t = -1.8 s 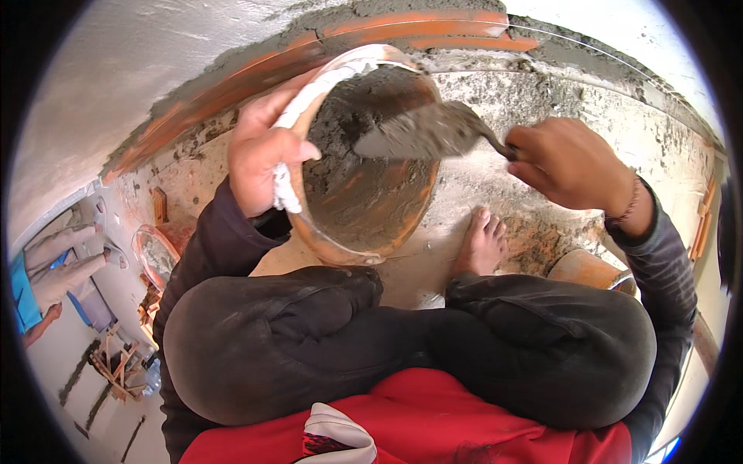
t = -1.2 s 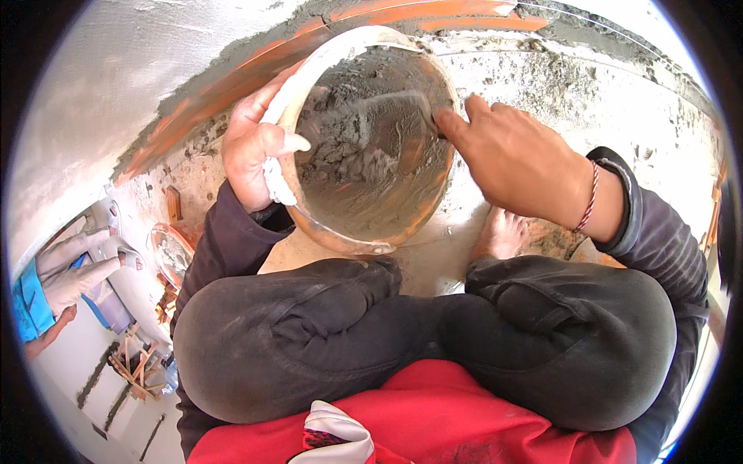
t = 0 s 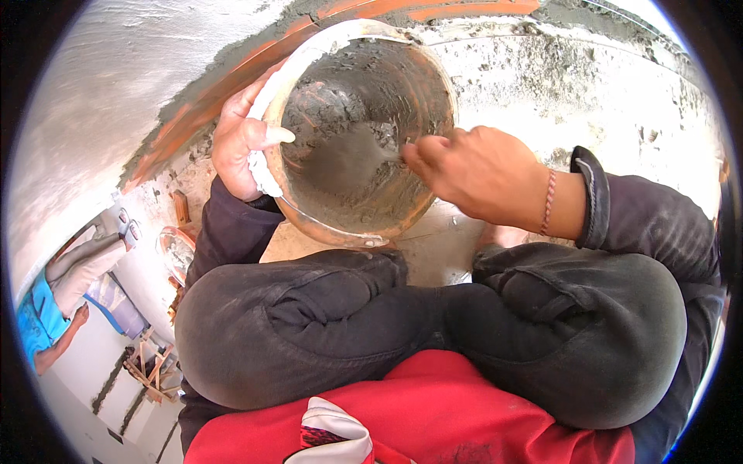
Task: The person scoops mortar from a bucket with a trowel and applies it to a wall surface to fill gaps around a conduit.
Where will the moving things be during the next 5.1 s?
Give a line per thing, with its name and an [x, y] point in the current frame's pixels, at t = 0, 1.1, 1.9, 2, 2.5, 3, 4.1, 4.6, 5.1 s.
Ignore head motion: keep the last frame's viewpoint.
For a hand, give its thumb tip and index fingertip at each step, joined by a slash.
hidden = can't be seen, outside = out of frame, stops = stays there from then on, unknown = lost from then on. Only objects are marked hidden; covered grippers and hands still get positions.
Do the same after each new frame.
orange mortar bucket with white-wrapped handle: [358, 133] [391, 137] [384, 133] [381, 134] [392, 134] [377, 126] [310, 128] [401, 118] [401, 144]
trowel with wooden handle: [377, 157] [425, 93] [432, 123] [434, 112] [427, 104] [417, 158] [660, 66] [579, 116] [437, 91]
left hand: [265, 134]/[296, 65] [333, 140]/[358, 62] [322, 135]/[341, 81] [328, 133]/[348, 89] [340, 135]/[354, 65] [291, 133]/[303, 62] [208, 131]/[226, 93] [332, 87]/[359, 38] [361, 125]/[390, 60]
right hand: [448, 171]/[441, 155] [470, 132]/[477, 124] [489, 142]/[480, 127] [487, 147]/[479, 130] [475, 130]/[491, 127] [483, 183]/[484, 176] [646, 48]/[644, 51] [597, 180]/[591, 178] [472, 131]/[488, 131]

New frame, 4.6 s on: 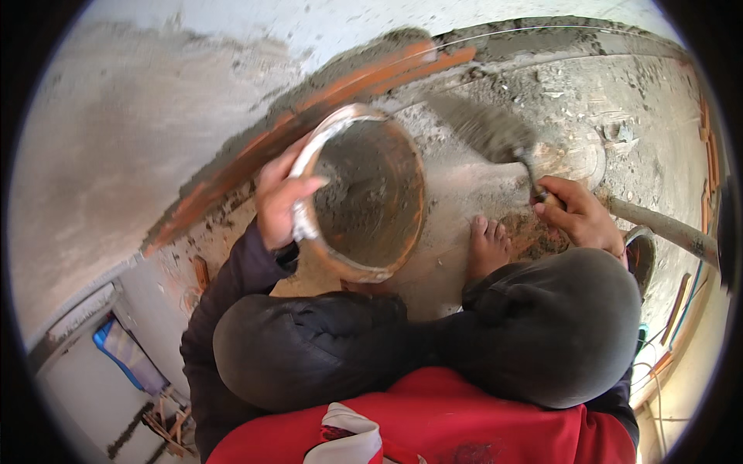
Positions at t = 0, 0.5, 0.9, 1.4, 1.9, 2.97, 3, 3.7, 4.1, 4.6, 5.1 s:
orange mortar bucket with white-wrapped handle: [360, 194] [362, 214] [350, 210] [335, 197] [318, 200] [337, 203] [337, 203] [334, 204] [332, 199] [332, 203] [326, 201]
trowel with wooden handle: [509, 145] [393, 160] [383, 224] [498, 148] [628, 99] [366, 169] [361, 164] [353, 196] [332, 190] [369, 206] [358, 183]
left hand: [306, 182]/[320, 137] [330, 206]/[344, 151] [301, 209]/[318, 161] [250, 199]/[271, 161] [235, 201]/[251, 168] [276, 190]/[300, 142] [275, 191]/[300, 143] [267, 193]/[291, 145] [257, 189]/[282, 148] [266, 196]/[289, 145] [252, 196]/[269, 163]
right hand: [536, 194]/[535, 194] [426, 186]/[441, 182] [414, 227]/[429, 228] [526, 213]/[515, 206] [610, 70]/[612, 78] [421, 200]/[401, 185] [422, 201]/[402, 187] [421, 212]/[407, 202] [385, 233]/[381, 221] [422, 217]/[413, 204] [408, 231]/[402, 219]

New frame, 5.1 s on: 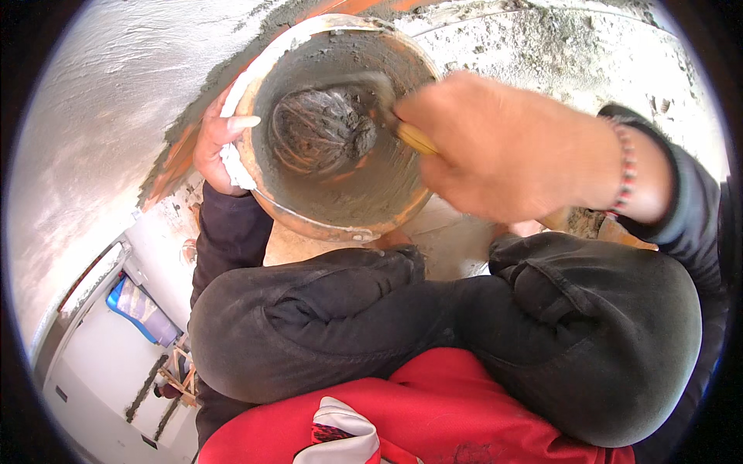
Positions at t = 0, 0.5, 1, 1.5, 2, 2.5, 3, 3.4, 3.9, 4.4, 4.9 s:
orange mortar bucket with white-wrapped handle: [337, 128] [344, 126] [353, 132] [356, 133] [374, 132] [373, 131] [322, 134] [305, 133] [292, 141] [286, 141] [282, 144]
trowel with wooden handle: [381, 102] [339, 89] [393, 121] [405, 133] [405, 96] [424, 167] [552, 89] [667, 67] [649, 28] [626, 23] [621, 25]
left hand: [235, 124]/[261, 81] [238, 113]/[255, 76] [265, 122]/[287, 65] [276, 116]/[293, 61] [312, 114]/[330, 53] [302, 124]/[314, 66] [210, 166]/[211, 141] [210, 174]/[202, 167] [221, 181]/[207, 178] [233, 174]/[212, 177] [239, 172]/[223, 179]
right hand: [449, 174]/[440, 156] [423, 189]/[418, 174] [464, 157]/[457, 146] [480, 141]/[458, 122] [474, 145]/[464, 132] [464, 196]/[447, 194] [579, 172]/[563, 149] [651, 46]/[648, 47] [641, 17]/[636, 16] [627, 22]/[621, 22] [622, 27]/[616, 28]

